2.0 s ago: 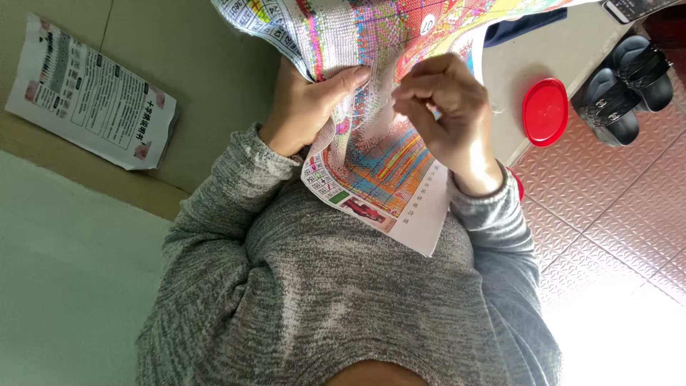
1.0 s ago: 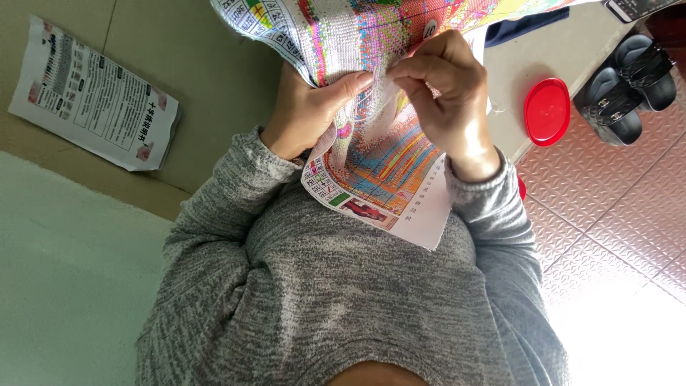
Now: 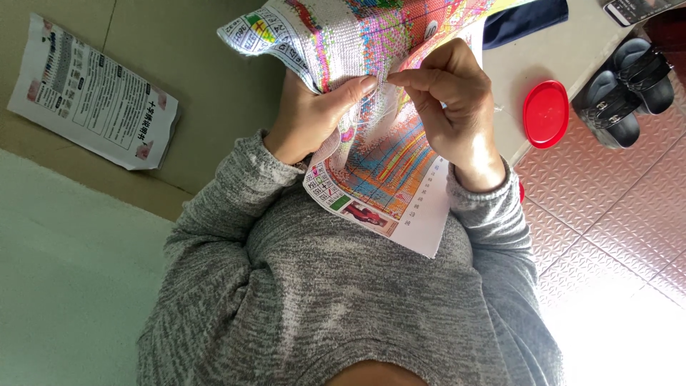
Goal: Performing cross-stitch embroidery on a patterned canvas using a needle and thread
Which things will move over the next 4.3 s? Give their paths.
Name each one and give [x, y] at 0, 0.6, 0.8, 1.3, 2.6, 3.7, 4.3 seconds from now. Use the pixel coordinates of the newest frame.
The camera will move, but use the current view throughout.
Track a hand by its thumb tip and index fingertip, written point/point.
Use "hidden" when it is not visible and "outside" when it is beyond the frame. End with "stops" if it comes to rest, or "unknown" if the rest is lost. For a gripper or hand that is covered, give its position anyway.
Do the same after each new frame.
needle with thread: [384, 81] [388, 83] [390, 77] [391, 79] [401, 86] [389, 71] [386, 68]
left hand: [374, 77]/[354, 36] [378, 78]/[360, 35] [379, 82]/[357, 54] [370, 74]/[362, 52] [377, 62]/[359, 60] [378, 66]/[357, 25] [355, 60]/[365, 44]
right hand: [409, 78]/[392, 73] [407, 77]/[398, 78] [406, 68]/[398, 72] [401, 69]/[397, 70] [420, 86]/[413, 87] [403, 66]/[400, 63] [400, 58]/[394, 59]

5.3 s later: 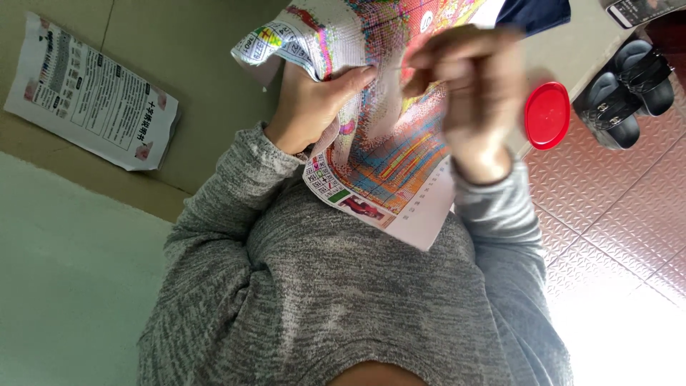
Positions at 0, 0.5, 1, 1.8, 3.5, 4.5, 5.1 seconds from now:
patterned cross-stitch canvas: [390, 71] [393, 69] [385, 68] [382, 70] [392, 67] [401, 62] [391, 68]
needle with thread: [401, 68] [391, 67] [384, 67] [385, 68] [396, 68] [392, 73] [391, 71]
left hand: [377, 69]/[342, 65] [361, 74]/[361, 66] [374, 61]/[343, 60] [327, 57]/[363, 59] [368, 58]/[328, 62] [383, 63]/[368, 29] [379, 64]/[363, 44]
right hand: [471, 64]/[436, 79] [430, 101]/[435, 104] [400, 70]/[393, 64] [396, 57]/[391, 59] [410, 73]/[404, 73] [406, 77]/[398, 68] [405, 59]/[400, 62]

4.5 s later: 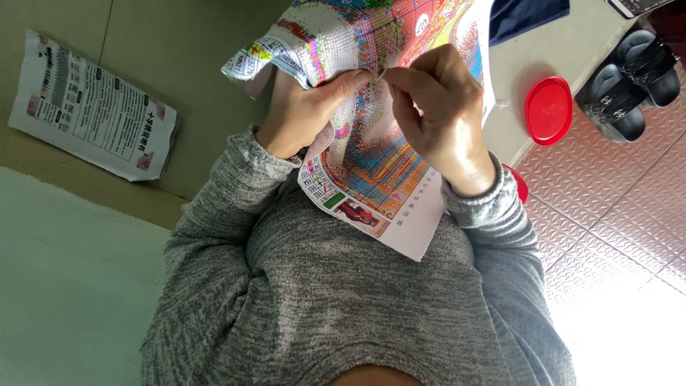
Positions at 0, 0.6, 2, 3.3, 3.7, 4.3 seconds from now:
patterned cross-stitch canvas: [388, 64] [380, 70] [382, 68] [396, 82] [456, 81] [409, 67]
needle with thread: [381, 75] [380, 73] [381, 73] hidden hidden [355, 145]
left hand: [370, 67]/[354, 33] [368, 67]/[351, 48] [351, 82]/[367, 62] [364, 111]/[380, 88] [375, 85]/[361, 96] [330, 74]/[308, 85]
right hand: [395, 79]/[386, 70] [393, 61]/[388, 64] [389, 63]/[387, 65] [357, 213]/[344, 209] [374, 199]/[368, 189] [360, 161]/[358, 155]

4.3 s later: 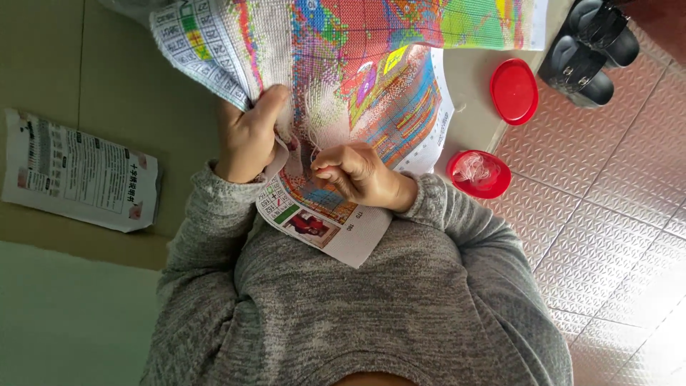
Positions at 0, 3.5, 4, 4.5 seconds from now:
patterned cross-stitch canvas: [354, 75] [338, 81] stops
right hand: [322, 171]/[318, 166] [313, 131]/[308, 131] stops

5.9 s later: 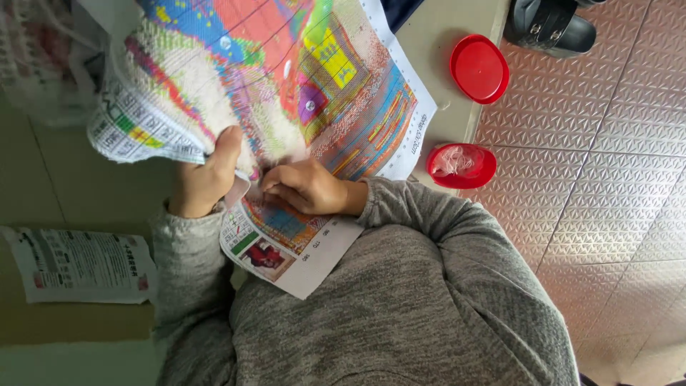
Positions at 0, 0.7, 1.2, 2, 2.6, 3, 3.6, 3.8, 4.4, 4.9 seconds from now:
patterned cross-stitch canvas: [279, 102] [319, 110] [316, 112] [298, 113] [291, 126] [299, 125] [298, 124] [294, 125] [301, 122] [301, 122]
needle with thread: hidden hidden hidden [282, 125] [258, 119] [256, 122] [261, 120] [259, 119] [262, 119] [265, 119]
left hand: [236, 131]/[232, 135] [263, 131]/[266, 123] [260, 133]/[250, 158] [259, 118]/[258, 130] [261, 124]/[244, 151] [251, 135]/[267, 113] [269, 134]/[265, 116] [264, 129]/[258, 131] [270, 137]/[267, 115] [271, 139]/[269, 114]
right hand: [272, 190]/[266, 189] [327, 142]/[328, 143] [338, 173]/[331, 182] [290, 117]/[290, 122] [280, 120]/[262, 113] [272, 115]/[263, 114] [267, 107]/[264, 110] [270, 109]/[262, 111] [269, 106]/[265, 110] [271, 107]/[270, 111]

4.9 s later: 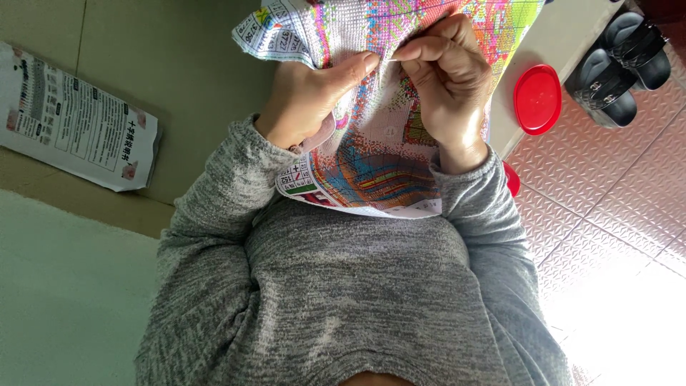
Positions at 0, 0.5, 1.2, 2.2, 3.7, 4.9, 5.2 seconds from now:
patterned cross-stitch canvas: [389, 79] [380, 85] [405, 75] [390, 78] [391, 79] [389, 77] [384, 84]
left hand: [351, 82]/[371, 55] [356, 69]/[374, 53] [359, 66]/[360, 48] [345, 74]/[369, 57] [335, 82]/[369, 56] [350, 81]/[370, 55] [346, 77]/[373, 49]
right hand: [403, 49]/[398, 52] [392, 59]/[384, 52] [603, 40]/[584, 61] [407, 64]/[395, 53] [411, 46]/[398, 48] [399, 47]/[397, 48] [395, 54]/[388, 45]

